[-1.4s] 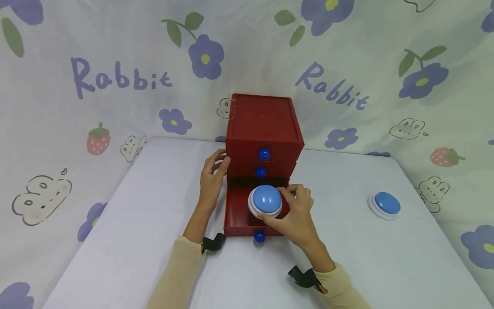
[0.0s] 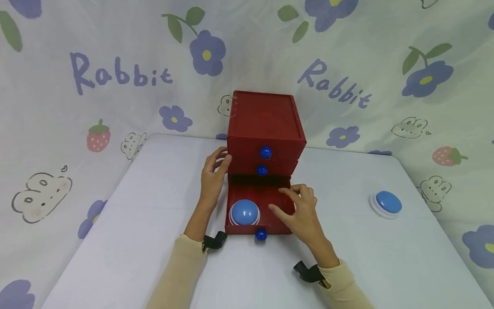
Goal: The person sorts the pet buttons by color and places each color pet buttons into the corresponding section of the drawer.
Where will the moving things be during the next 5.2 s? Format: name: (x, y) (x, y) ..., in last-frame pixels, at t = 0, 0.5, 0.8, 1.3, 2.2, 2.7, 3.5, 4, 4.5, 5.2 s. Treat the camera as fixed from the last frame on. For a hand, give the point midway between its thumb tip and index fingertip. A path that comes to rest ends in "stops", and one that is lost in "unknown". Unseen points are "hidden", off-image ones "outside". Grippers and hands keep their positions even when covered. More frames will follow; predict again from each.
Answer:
blue pet button: (387, 203) (387, 203) (387, 203) (387, 203) (389, 202) (380, 197) (336, 196) (317, 198) (301, 200) (283, 201)
right hand: (266, 201) (314, 197) (338, 195) (369, 197) (388, 206) (377, 200) (329, 200) (309, 202) (292, 203) (275, 204)

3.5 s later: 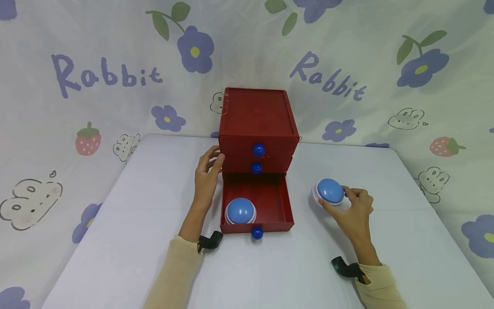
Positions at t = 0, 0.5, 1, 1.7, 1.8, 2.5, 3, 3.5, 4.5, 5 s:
blue pet button: (329, 192) (309, 195) (291, 198) (273, 200) (271, 200) (264, 207) (266, 200) stops
red drawer with blue knob: (257, 207) (257, 207) (257, 207) (257, 207) (257, 207) (257, 207) (257, 207) (257, 202) (257, 190) (256, 186)
right hand: (324, 196) (304, 199) (286, 200) (269, 203) (268, 202) (262, 216) (250, 240) (247, 233) (247, 218) (246, 211)

